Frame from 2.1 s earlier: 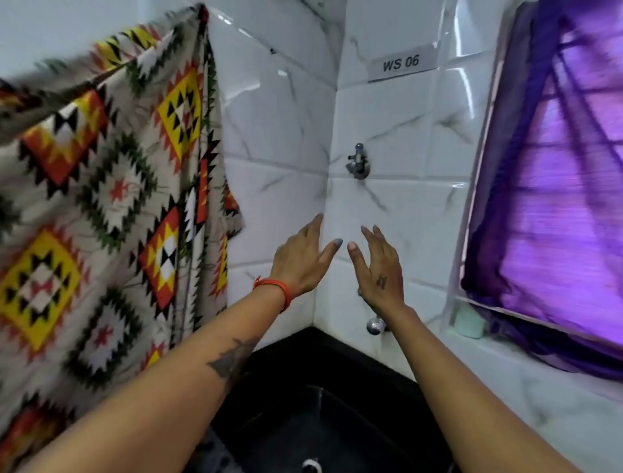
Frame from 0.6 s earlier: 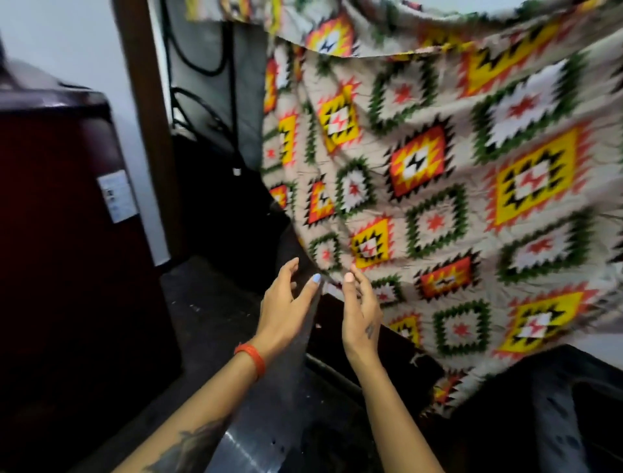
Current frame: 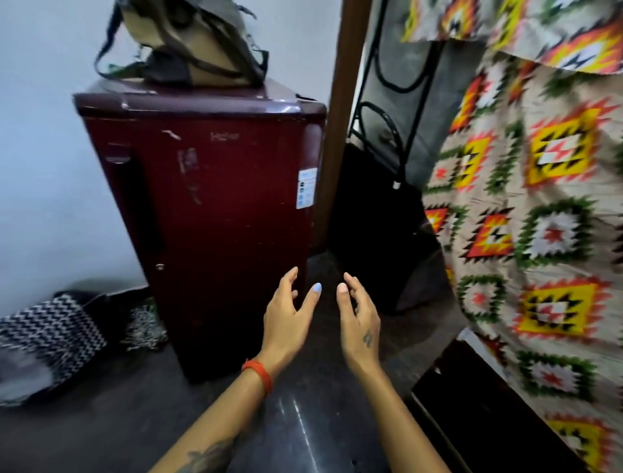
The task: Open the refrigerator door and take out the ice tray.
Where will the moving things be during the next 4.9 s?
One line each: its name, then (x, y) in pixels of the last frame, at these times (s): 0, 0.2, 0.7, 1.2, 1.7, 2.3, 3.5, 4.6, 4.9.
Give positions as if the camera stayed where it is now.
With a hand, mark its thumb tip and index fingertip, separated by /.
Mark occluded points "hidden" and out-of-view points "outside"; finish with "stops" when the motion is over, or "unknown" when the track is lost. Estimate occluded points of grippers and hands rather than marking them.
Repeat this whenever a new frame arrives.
maroon refrigerator door: (222, 239) (222, 239) (222, 239) (222, 239) (230, 214) (235, 230) (309, 277) (356, 257) (363, 253)
left hand: (317, 285)/(296, 263) (261, 278)/(238, 258) (166, 246)/(144, 235) (130, 209)/(111, 198) (131, 201)/(128, 194) (152, 243)/(145, 227) (295, 302)/(290, 283) (422, 278)/(416, 242) (444, 277)/(439, 239)
right hand: (340, 285)/(344, 271) (282, 276)/(289, 263) (182, 243)/(197, 234) (127, 202)/(149, 189) (127, 194)/(146, 187) (142, 224)/(162, 217) (313, 317)/(316, 285) (436, 290)/(474, 262) (452, 273)/(494, 251)

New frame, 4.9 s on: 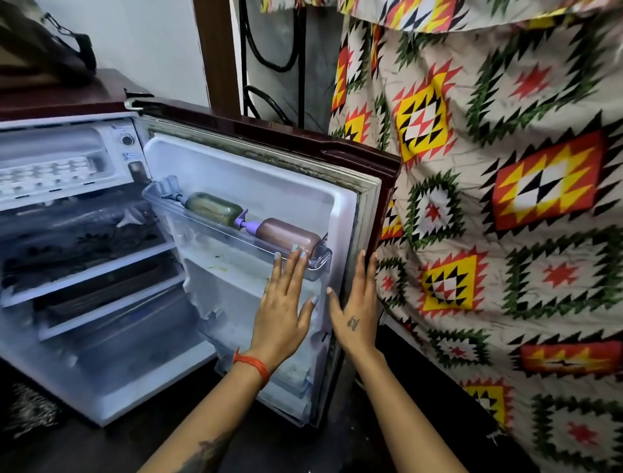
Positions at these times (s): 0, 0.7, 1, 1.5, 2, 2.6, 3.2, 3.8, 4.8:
maroon refrigerator door: (265, 261) (270, 255) (286, 248) stops
white ice tray: (44, 176) (44, 176) (44, 176) (44, 176) (44, 176) (44, 176) (44, 176) (33, 179) (60, 218)
left hand: (315, 295)/(302, 252) (319, 288)/(298, 256) (271, 299)/(245, 281) (167, 296)/(136, 285) (75, 272)/(45, 263) (34, 228)/(1, 224) outside outside outside
right hand: (330, 284)/(366, 252) (348, 276)/(362, 257) (296, 292)/(303, 277) (185, 290)/(204, 270) (101, 261)/(127, 243) (68, 216)/(95, 202) (68, 162)/(93, 155) (72, 171)/(100, 169) (101, 222)/(112, 207)

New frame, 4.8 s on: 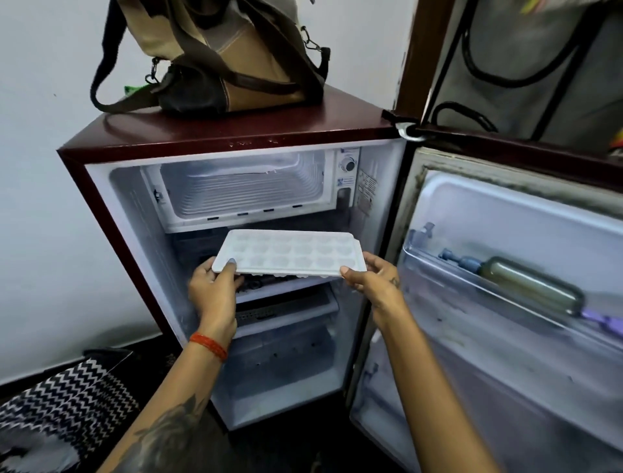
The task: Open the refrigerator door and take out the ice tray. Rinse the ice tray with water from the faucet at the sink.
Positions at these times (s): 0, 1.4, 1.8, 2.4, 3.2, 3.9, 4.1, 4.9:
white ice tray: (290, 253) outside hidden hidden hidden hidden hidden hidden
left hand: (232, 262)/(224, 256) outside outside unknown

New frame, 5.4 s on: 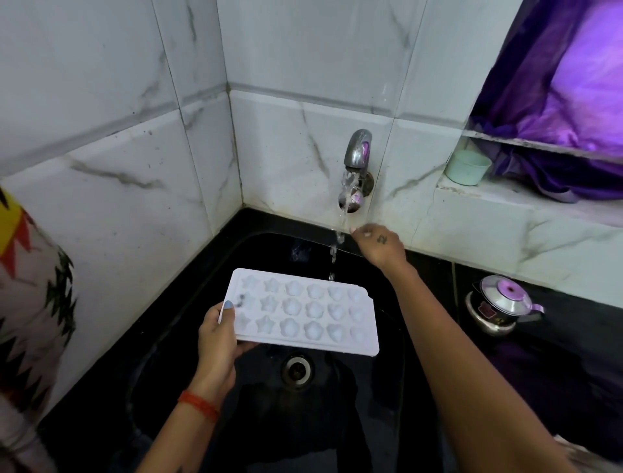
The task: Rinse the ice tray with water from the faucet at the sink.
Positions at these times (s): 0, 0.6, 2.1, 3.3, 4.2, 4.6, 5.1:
white ice tray: (302, 311) (321, 305) (371, 258) (292, 251) (334, 255) (346, 277) (345, 305)
left hand: (231, 300)/(240, 298) (262, 290)/(271, 281) (306, 297)/(315, 284) (231, 250)/(236, 237) (283, 302)/(294, 291) (285, 271)/(296, 291) (278, 286)/(291, 286)
right hand: (352, 228)/(355, 234) (385, 278)/(380, 304) (420, 282)/(434, 247) (346, 293)/(355, 255) (382, 233)/(376, 213) (401, 258)/(403, 262) (404, 278)/(408, 294)

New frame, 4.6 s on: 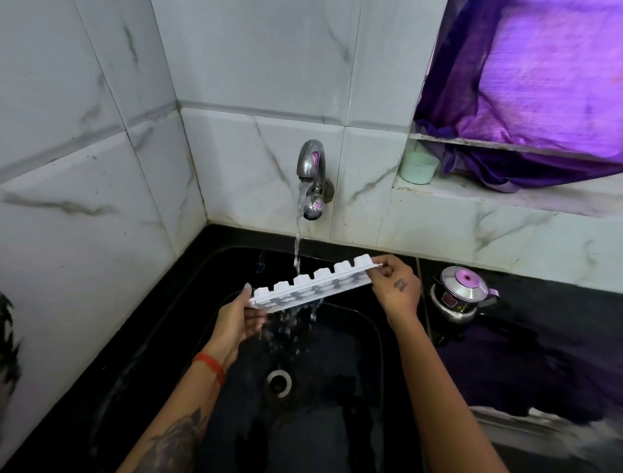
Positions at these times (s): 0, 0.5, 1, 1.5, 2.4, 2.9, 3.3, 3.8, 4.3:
white ice tray: (313, 284) (315, 312) (335, 302) (347, 288) (314, 282) (283, 282) (262, 279) (246, 275) (245, 265)
left hand: (252, 285)/(265, 304) (245, 301)/(260, 299) (272, 299)/(282, 292) (286, 287)/(294, 277) (254, 277)/(258, 263) (217, 280)/(221, 266) (194, 282)/(197, 270) (179, 288)/(182, 278) (180, 278)/(183, 271)
right hand: (364, 259)/(366, 264) (369, 278)/(374, 294) (388, 290)/(392, 298) (404, 299)/(404, 285) (373, 295)/(372, 280) (342, 290)/(341, 275) (323, 282)/(325, 265) (307, 270)/(310, 250) (305, 256)/(310, 237)

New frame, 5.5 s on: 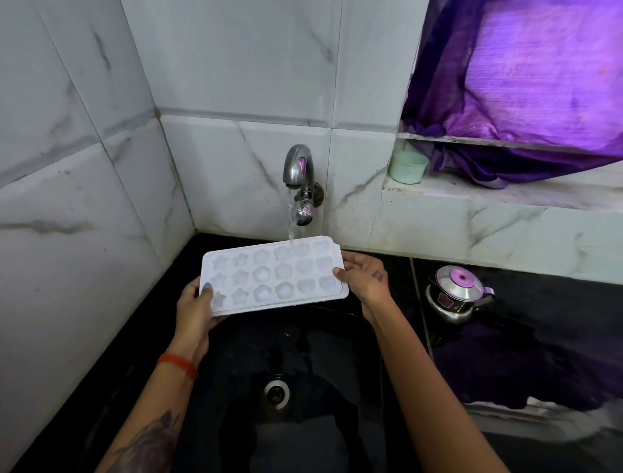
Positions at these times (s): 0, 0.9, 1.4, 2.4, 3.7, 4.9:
white ice tray: (274, 275) (323, 270) (337, 277) (285, 283) (279, 290) (288, 339)
left hand: (210, 282)/(210, 274) (266, 270)/(266, 262) (282, 274)/(284, 273) (221, 277)/(229, 278) (214, 283)/(222, 283) (215, 327)/(226, 327)
right hand: (331, 273)/(336, 257) (381, 277)/(385, 262) (395, 284)/(399, 270) (341, 265)/(345, 266) (290, 204)/(296, 221) (350, 340)/(355, 347)

